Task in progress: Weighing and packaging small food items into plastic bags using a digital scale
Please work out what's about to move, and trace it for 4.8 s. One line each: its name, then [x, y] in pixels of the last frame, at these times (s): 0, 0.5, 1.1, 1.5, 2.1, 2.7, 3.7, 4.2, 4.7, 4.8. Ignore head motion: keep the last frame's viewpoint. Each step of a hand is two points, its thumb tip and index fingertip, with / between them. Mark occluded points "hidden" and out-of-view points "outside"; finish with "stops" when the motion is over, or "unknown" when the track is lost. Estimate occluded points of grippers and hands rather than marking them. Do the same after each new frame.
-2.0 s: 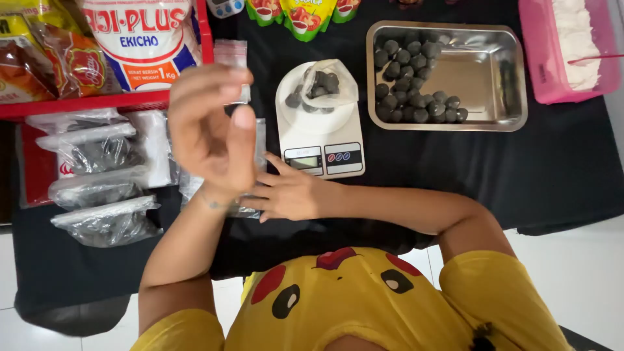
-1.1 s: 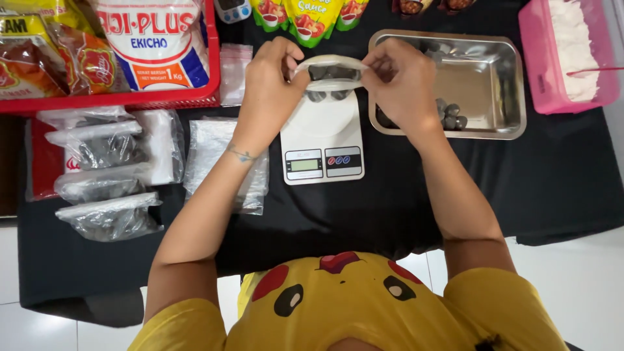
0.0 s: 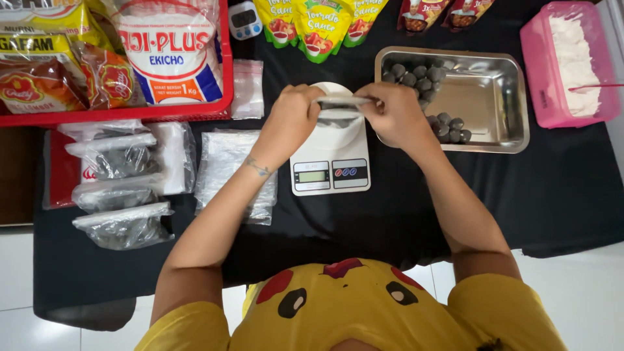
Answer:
clear plastic bag of dark balls: [338, 107] [336, 105] [339, 100] [336, 101] [341, 94] [338, 97] [342, 102] [342, 104] [344, 96] [344, 96]
left hand: [315, 106]/[324, 103] [311, 98]/[313, 89] [298, 83]/[311, 71] [308, 90]/[309, 73] [305, 80]/[314, 61] [303, 88]/[310, 74] [298, 75]/[303, 67] [316, 89]/[309, 69] [306, 80]/[314, 57] [303, 81]/[311, 57]
right hand: [365, 102]/[356, 93] [369, 96]/[359, 84] [378, 83]/[360, 71] [367, 92]/[360, 67] [385, 74]/[377, 53] [381, 81]/[373, 66] [400, 66]/[378, 54] [373, 86]/[370, 54] [391, 73]/[389, 39] [391, 75]/[388, 42]

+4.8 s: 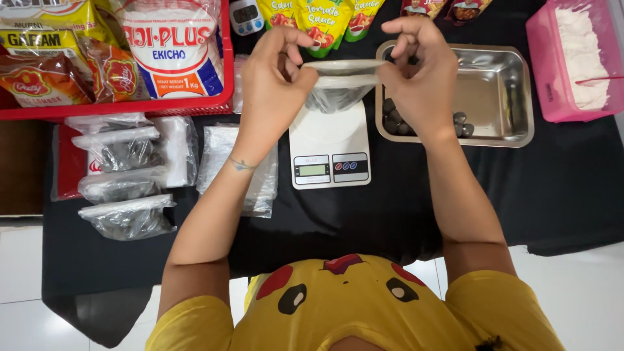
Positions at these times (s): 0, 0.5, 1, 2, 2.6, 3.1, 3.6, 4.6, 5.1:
left hand: [301, 73]/[309, 48] [299, 78]/[307, 61] [307, 87]/[305, 73] [307, 64]/[302, 48] [301, 62]/[308, 42] [311, 84]/[308, 75] [302, 67]/[296, 58] [306, 67]/[316, 55] [293, 54]/[299, 42]
right hand: [390, 67]/[386, 32] [388, 72]/[378, 43] [374, 73]/[379, 45] [378, 68]/[378, 40] [406, 59]/[404, 29] [380, 86]/[375, 60] [396, 74]/[393, 44] [385, 61]/[381, 34] [406, 51]/[393, 30]

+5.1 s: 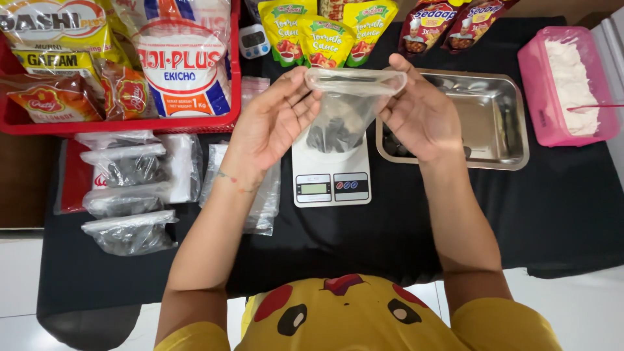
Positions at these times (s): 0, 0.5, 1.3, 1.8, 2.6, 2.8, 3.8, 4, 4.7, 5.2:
clear plastic bag of dark balls: [344, 109] [345, 108] [356, 88] [352, 97] [351, 88] [357, 75] [349, 83] [350, 86] [330, 80] [345, 86]
left hand: [299, 82]/[305, 71] [303, 80]/[299, 68] [310, 45]/[297, 42] [313, 52]/[322, 48] [314, 37]/[311, 20] [322, 18]/[297, 30] [312, 38]/[306, 45] [331, 123]/[308, 30] [342, 130]/[335, 118] [331, 95]/[331, 92]
right hand: [405, 81]/[393, 61] [403, 90]/[401, 51] [428, 36]/[424, 28] [416, 43]/[397, 29] [422, 41]/[431, 17] [443, 7]/[467, 23] [428, 25]/[425, 23] [420, 28]/[419, 24] [345, 146]/[345, 103] [366, 99]/[369, 89]

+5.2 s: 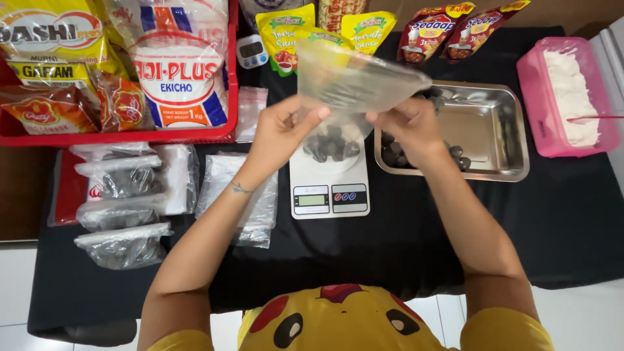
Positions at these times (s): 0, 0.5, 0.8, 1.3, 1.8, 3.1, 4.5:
clear plastic bag of dark balls: [343, 100] [349, 91] [347, 90] [355, 95] [342, 97] [335, 122] [337, 121]
left hand: [328, 110]/[329, 106] [330, 57]/[331, 53] [346, 140]/[327, 75] [341, 132]/[337, 127] [320, 114]/[294, 111] [321, 98]/[314, 96] [296, 100]/[300, 105]
right hand: [365, 113]/[368, 103] [410, 59]/[411, 59] [413, 59]/[415, 58] [341, 132]/[346, 122] [378, 105]/[373, 113] [346, 106]/[353, 89] [388, 95]/[379, 99]

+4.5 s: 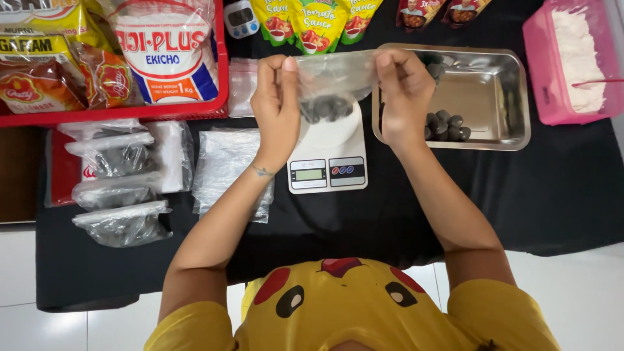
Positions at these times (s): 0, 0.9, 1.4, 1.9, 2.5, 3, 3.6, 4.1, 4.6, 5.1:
clear plastic bag of dark balls: [331, 88] [324, 104] [323, 105] [321, 109] [321, 109] [322, 112] [321, 110] [321, 109] [319, 117] [319, 117]
left hand: [287, 65]/[292, 71] [291, 128]/[297, 125] [307, 136]/[307, 125] [307, 137]/[310, 131] [302, 134]/[309, 124] [298, 131]/[305, 121] [288, 127]/[301, 129] [296, 125]/[301, 116] [295, 124]/[294, 122] [300, 126]/[304, 119]
right hand: [384, 57]/[375, 63] [363, 123]/[360, 120] [356, 132]/[360, 118] [359, 130]/[353, 131] [351, 133]/[353, 119] [354, 129]/[355, 119] [366, 125]/[358, 127] [351, 123]/[348, 117] [362, 119]/[359, 120] [346, 127]/[349, 113]

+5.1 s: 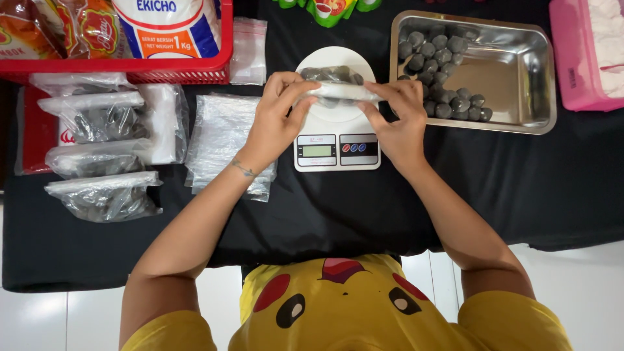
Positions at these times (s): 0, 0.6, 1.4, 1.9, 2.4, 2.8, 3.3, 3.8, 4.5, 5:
clear plastic bag of dark balls: [334, 86] [338, 90] [224, 88] [171, 90] [173, 91] [176, 94] [167, 90] [172, 85] [180, 94] [180, 94]
stack of empty clear plastic bags: [229, 146] [229, 146] [229, 146] [229, 146] [229, 146] [229, 146] [240, 146] [240, 170] [336, 125] [374, 132]
left hand: [312, 95]/[319, 86] [316, 87]/[311, 84] [179, 70]/[177, 73] [122, 73]/[114, 74] [131, 70]/[121, 82] [131, 87]/[131, 92] [193, 128]/[193, 94] [188, 126]/[194, 89] [314, 127]/[315, 112] [343, 132]/[339, 95]
right hand: [363, 101]/[368, 83] [372, 90]/[368, 86] [261, 74]/[266, 76] [196, 76]/[198, 78] [198, 73]/[207, 84] [198, 75]/[210, 94] [249, 111]/[250, 77] [265, 141]/[262, 134] [371, 121]/[405, 62] [446, 149]/[428, 124]

